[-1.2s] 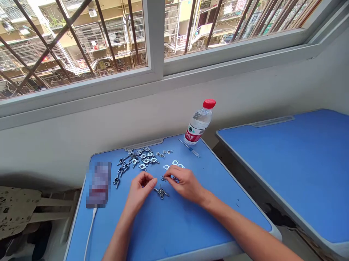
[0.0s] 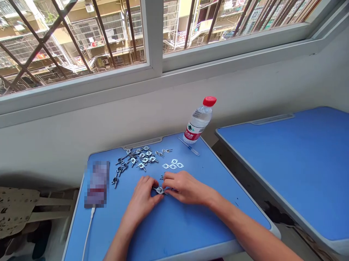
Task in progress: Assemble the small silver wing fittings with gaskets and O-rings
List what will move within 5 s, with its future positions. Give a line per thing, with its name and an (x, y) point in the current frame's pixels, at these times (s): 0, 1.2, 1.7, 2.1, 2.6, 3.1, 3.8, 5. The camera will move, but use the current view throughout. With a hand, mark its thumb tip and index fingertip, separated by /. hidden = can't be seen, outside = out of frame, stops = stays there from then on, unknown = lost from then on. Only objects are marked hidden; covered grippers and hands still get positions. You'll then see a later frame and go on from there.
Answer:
left hand: (159, 194)/(159, 190) (158, 193)/(158, 196) (157, 192)/(158, 197) (158, 193)/(159, 197) (159, 189)/(160, 193) (161, 187)/(162, 189) (159, 187)/(160, 190) (158, 188)/(159, 191)
right hand: (168, 190)/(165, 191) (169, 195)/(173, 198) (170, 195)/(173, 200) (169, 195)/(173, 200) (170, 192)/(174, 196) (171, 190)/(173, 194) (174, 174)/(171, 178) (169, 184)/(166, 187)

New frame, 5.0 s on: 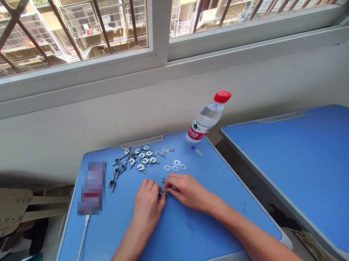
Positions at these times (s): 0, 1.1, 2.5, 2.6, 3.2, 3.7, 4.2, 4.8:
small screwdriver: hidden hidden (177, 179) (177, 179) (171, 182) (167, 185) stops
right hand: (170, 188)/(167, 191) (168, 187)/(166, 188) (170, 179)/(170, 191) (169, 180)/(170, 192) (172, 184)/(161, 182) (170, 186)/(161, 183) (171, 184)/(160, 179) (170, 186)/(159, 179)

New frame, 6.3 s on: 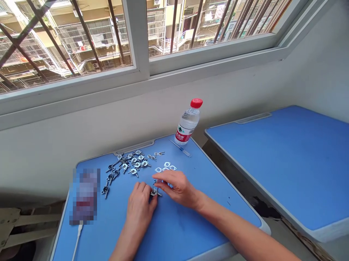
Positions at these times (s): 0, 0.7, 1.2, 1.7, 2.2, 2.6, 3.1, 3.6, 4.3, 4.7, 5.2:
small screwdriver: (161, 182) (163, 181) (158, 179) (163, 174) (165, 174) (164, 183) (164, 185) (169, 181) (168, 182) (166, 189) (165, 193)
left hand: (152, 194)/(152, 197) (153, 196)/(150, 196) (153, 217)/(158, 224) (149, 202)/(157, 197) (151, 200)/(155, 198) (151, 200)/(156, 196) (151, 200)/(155, 201) (151, 200)/(155, 202) stops
right hand: (157, 183)/(152, 179) (159, 180)/(153, 178) (159, 177)/(152, 173) (163, 171)/(157, 165) (164, 171)/(157, 167) (161, 179)/(154, 177) (161, 182)/(153, 180) (166, 179)/(161, 182) (162, 182)/(160, 186) (160, 190)/(156, 196) (159, 194)/(159, 200)

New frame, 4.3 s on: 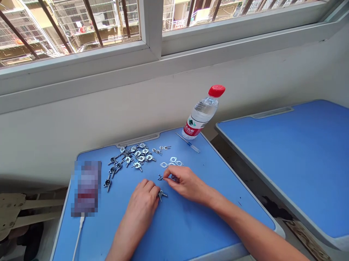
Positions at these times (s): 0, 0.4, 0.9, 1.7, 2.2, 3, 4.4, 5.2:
small screwdriver: (174, 178) (172, 185) (170, 189) (175, 172) (172, 182) (163, 187) stops
right hand: (167, 178)/(166, 182) (165, 186)/(161, 192) (163, 190)/(163, 196) (170, 173)/(164, 176) (165, 182)/(165, 189) (163, 186)/(159, 191) (165, 189)/(157, 187) (166, 188)/(157, 187)

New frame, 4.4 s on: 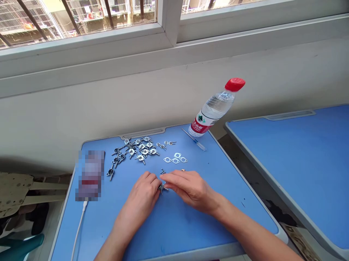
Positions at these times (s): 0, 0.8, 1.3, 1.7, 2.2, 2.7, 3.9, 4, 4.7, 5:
right hand: (169, 182)/(160, 180) (170, 181)/(161, 179) (167, 181)/(166, 183) (170, 181)/(158, 176) (170, 179)/(164, 183) (168, 179)/(163, 184) (171, 182)/(165, 186) stops

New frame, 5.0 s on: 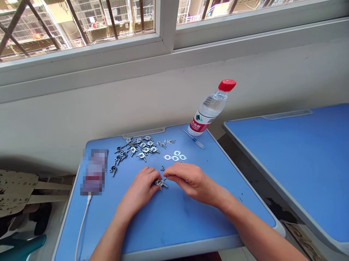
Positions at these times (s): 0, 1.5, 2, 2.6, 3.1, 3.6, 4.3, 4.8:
left hand: (157, 184)/(161, 185) (157, 184)/(161, 185) (157, 184)/(161, 185) (162, 183)/(165, 181) stops
right hand: (169, 176)/(164, 180) (170, 174)/(160, 173) (170, 172)/(168, 180) (170, 174)/(165, 178) (170, 175)/(164, 179) (167, 178)/(162, 182) (168, 178)/(158, 178) (168, 177)/(156, 174)

